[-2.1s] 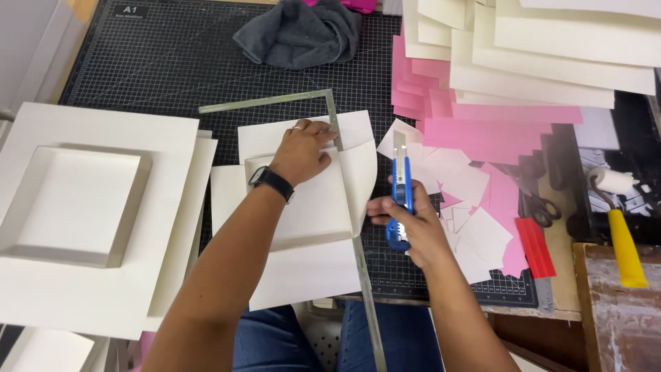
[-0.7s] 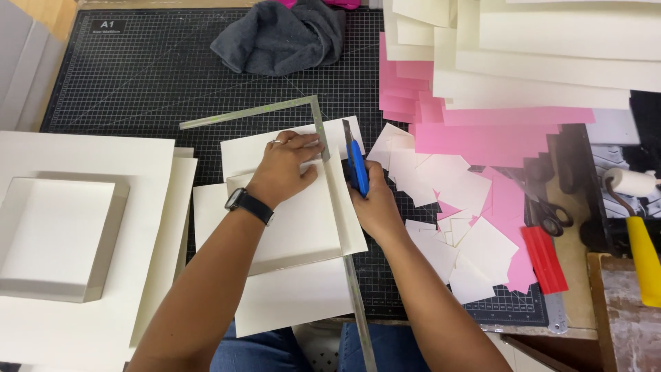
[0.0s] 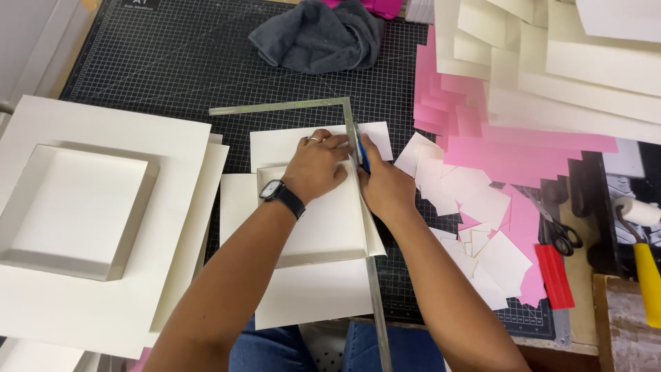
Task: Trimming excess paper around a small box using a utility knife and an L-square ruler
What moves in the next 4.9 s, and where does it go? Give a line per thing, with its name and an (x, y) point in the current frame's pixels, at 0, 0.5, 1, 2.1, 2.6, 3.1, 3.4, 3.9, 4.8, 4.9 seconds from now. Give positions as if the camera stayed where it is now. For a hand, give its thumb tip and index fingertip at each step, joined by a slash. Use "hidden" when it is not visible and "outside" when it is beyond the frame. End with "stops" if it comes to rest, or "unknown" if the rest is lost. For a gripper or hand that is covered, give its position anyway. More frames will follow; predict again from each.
blue utility knife: (362, 153) (368, 194) (410, 180) (479, 328) (457, 356) (459, 355) (459, 348) (447, 330) (435, 329) (434, 335)
metal L-square ruler: (353, 145) (353, 147) (355, 148) (372, 113) (403, 219) (395, 194) (392, 191) (402, 262) (359, 182) (358, 185)
small box with trimmed white paper flaps: (312, 212) (314, 210) (315, 207) (368, 267) (523, 96) outside outside outside hidden hidden
small box on white paper sheet: (74, 210) (74, 210) (74, 210) (74, 210) (74, 210) (74, 210) (70, 209) (255, 200) (310, 197) (308, 200)
left hand: (341, 169)/(349, 155) (346, 167)/(350, 154) (349, 167)/(353, 151) (337, 344)/(353, 314) unknown
right hand: (359, 171)/(364, 137) (368, 221)/(368, 183) (403, 202)/(412, 166) (458, 348)/(471, 338) (434, 367)/(447, 358) outside/(445, 362) outside/(442, 339) (421, 346)/(425, 305) (411, 354)/(415, 317) (410, 360)/(414, 323)

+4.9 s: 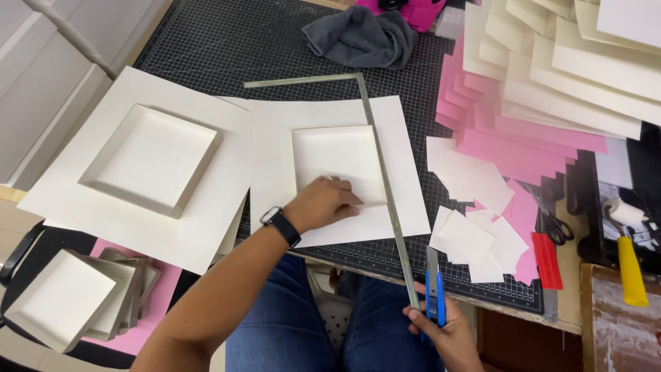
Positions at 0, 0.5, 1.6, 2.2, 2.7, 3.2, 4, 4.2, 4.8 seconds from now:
blue utility knife: (434, 293) (423, 294) (396, 244) (391, 240) (420, 295) (460, 280) (364, 251) (359, 259) (353, 276)
metal L-square ruler: (380, 160) (380, 160) (378, 165) (380, 161) (378, 154) (388, 159) (307, 151) (305, 156) (297, 162)
small box on white paper sheet: (337, 167) (337, 168) (338, 168) (340, 167) (339, 168) (332, 165) (347, 153) stops
left hand: (357, 211)/(359, 207) (375, 178)/(383, 187) (375, 176)/(377, 186) (382, 185)/(383, 180) (376, 176)/(380, 186) (318, 229)/(319, 199) (316, 200)/(318, 184) (310, 200)/(312, 190) (305, 202)/(305, 178)
right hand: (411, 312)/(417, 285) (405, 315)/(411, 286) (389, 260)/(397, 226) (389, 261)/(393, 225) (409, 314)/(430, 269) (434, 298)/(436, 261) (337, 274)/(343, 244) (332, 280)/(340, 250) (327, 297)/(331, 278)

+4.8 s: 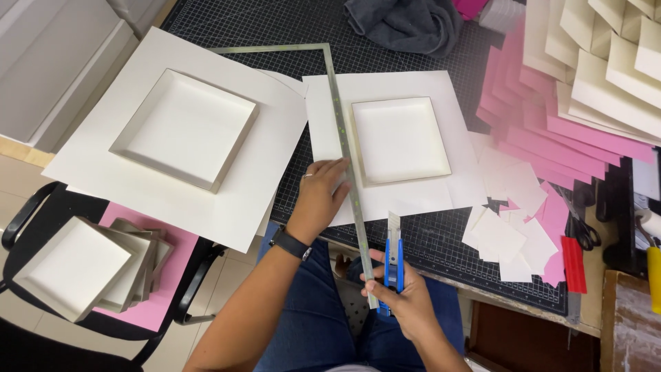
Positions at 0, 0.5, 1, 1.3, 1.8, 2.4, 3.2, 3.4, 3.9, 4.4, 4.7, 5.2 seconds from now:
blue utility knife: (393, 263) (397, 269) (400, 261) (378, 231) (376, 229) (376, 231) (427, 244) (480, 240) (548, 278) (542, 281) (533, 295) (461, 298)
metal L-square ruler: (344, 143) (352, 150) (354, 149) (355, 150) (354, 149) (354, 146) (361, 131) (407, 131) (468, 145) (473, 152) (475, 161) (440, 134)
small box on white paper sheet: (400, 141) (400, 140) (400, 140) (400, 140) (400, 140) (400, 140) (402, 141) (402, 142) (401, 166) (365, 158) (362, 158) (377, 157)
left hand: (346, 185)/(349, 160) (360, 197)/(352, 162) (362, 197)/(355, 160) (361, 198)/(354, 159) (363, 197)/(353, 162) (362, 197)/(353, 162) (335, 172)/(339, 147) (388, 193)/(399, 174) (410, 212)/(443, 195) (451, 196)/(424, 157) (433, 192)/(433, 162) (454, 172)/(451, 144)
right hand: (367, 282)/(369, 263) (373, 287)/(378, 265) (384, 281)/(406, 244) (371, 250)/(382, 214) (371, 247)/(378, 210) (377, 253)/(381, 215) (395, 277)/(396, 228) (445, 264)/(445, 224) (511, 293)/(511, 259) (508, 294)/(508, 264) (498, 308)/(500, 276) (432, 312)/(436, 284)

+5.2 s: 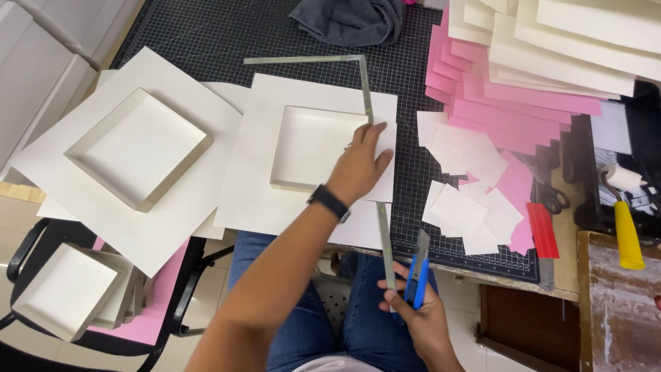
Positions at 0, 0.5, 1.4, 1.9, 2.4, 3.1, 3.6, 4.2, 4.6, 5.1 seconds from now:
blue utility knife: (416, 275) (400, 263) (396, 241) (382, 227) (382, 243) (436, 263) (418, 157) (403, 134) (394, 118) (393, 103)
metal L-square ruler: (370, 116) (359, 104) (357, 106) (355, 105) (354, 103) (356, 103) (361, 97) (365, 98) (367, 91) (365, 92)
left hand: (389, 151)/(385, 124) (346, 192)/(359, 184) (369, 214)/(368, 194) (368, 215)/(365, 196) (371, 217)/(367, 197) (369, 215)/(366, 197) (359, 144)/(365, 130) (351, 120)/(361, 97) (354, 117)/(363, 103) (354, 120)/(361, 107)
right hand: (387, 292)/(394, 265) (376, 278)/(385, 251) (387, 262)/(404, 224) (376, 246)/(385, 214) (379, 266)/(385, 230) (424, 279)/(441, 248) (405, 173)/(420, 157) (388, 144)/(397, 130) (381, 134)/(390, 122) (383, 118)/(401, 94)

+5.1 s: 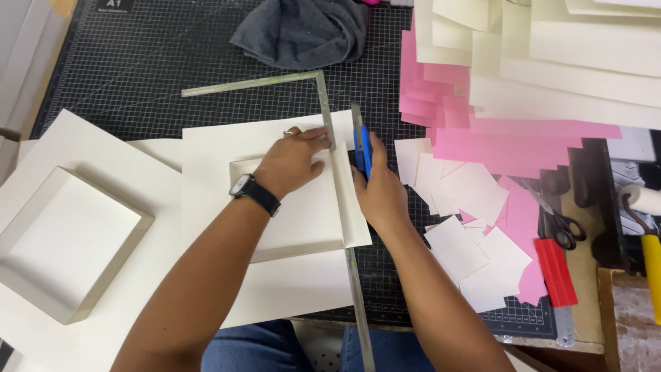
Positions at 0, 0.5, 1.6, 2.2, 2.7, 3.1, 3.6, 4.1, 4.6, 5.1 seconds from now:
blue utility knife: (362, 148) (339, 142) (421, 211) (426, 321) (453, 320) (403, 329) (405, 344) (407, 338) (412, 333) (354, 279)
metal L-square ruler: (329, 132) (326, 132) (327, 136) (327, 150) (352, 194) (331, 207) (325, 201) (336, 203) (342, 191) (338, 189)
small box on white paper sheet: (287, 205) (290, 205) (293, 200) (285, 218) (285, 203) (247, 208) (277, 188) (286, 187) (289, 181) (288, 180)
left hand: (322, 164)/(330, 145) (322, 161)/(327, 146) (324, 162)/(325, 144) (278, 281)/(299, 265) (339, 222)/(337, 204) (259, 223)/(252, 195) (328, 221)/(331, 192) (338, 208)/(350, 211) (340, 197)/(343, 206) (343, 202)/(342, 206)
right hand: (352, 169)/(371, 135) (338, 166)/(342, 127) (402, 234)/(426, 200) (395, 346)/(406, 319) (420, 341)/(422, 309) (372, 354)/(379, 316) (373, 368)/(381, 330) (380, 365)/(387, 330) (397, 360)/(413, 330) (352, 308)/(356, 265)

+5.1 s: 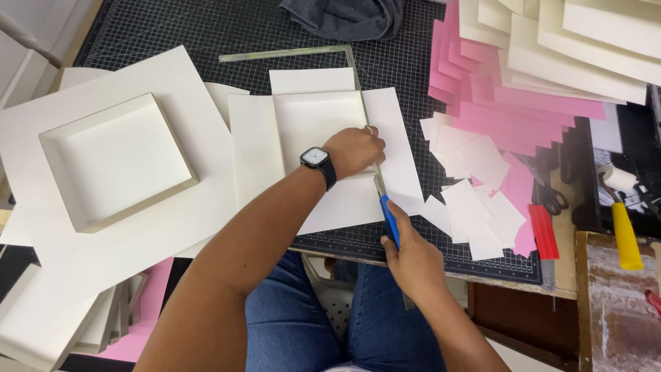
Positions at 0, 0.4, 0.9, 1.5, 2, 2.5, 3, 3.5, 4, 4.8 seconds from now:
blue utility knife: (388, 215) (386, 213) (389, 225) (435, 248) (444, 234) (372, 239) (373, 260) (367, 248) (345, 232) (341, 232)
metal L-square ruler: (372, 145) (371, 143) (370, 141) (371, 152) (372, 143) (301, 151) (310, 159) stops
small box on white paper sheet: (323, 135) (323, 137) (323, 135) (322, 138) (335, 160) (346, 143) (356, 137) stops
left hand: (371, 161)/(370, 163) (373, 160)/(371, 163) (374, 158)/(371, 164) (348, 164)/(361, 139) (335, 209)/(339, 203) (302, 193)/(306, 179) (327, 204)/(313, 165) stops
right hand: (385, 240)/(391, 203) (384, 237)/(388, 200) (395, 253)/(391, 219) (406, 284)/(422, 262) (418, 265)/(413, 223) (351, 273)/(348, 243) (352, 287)/(355, 262) (361, 274)/(376, 230) (344, 256)/(350, 219) (340, 257)/(343, 220)

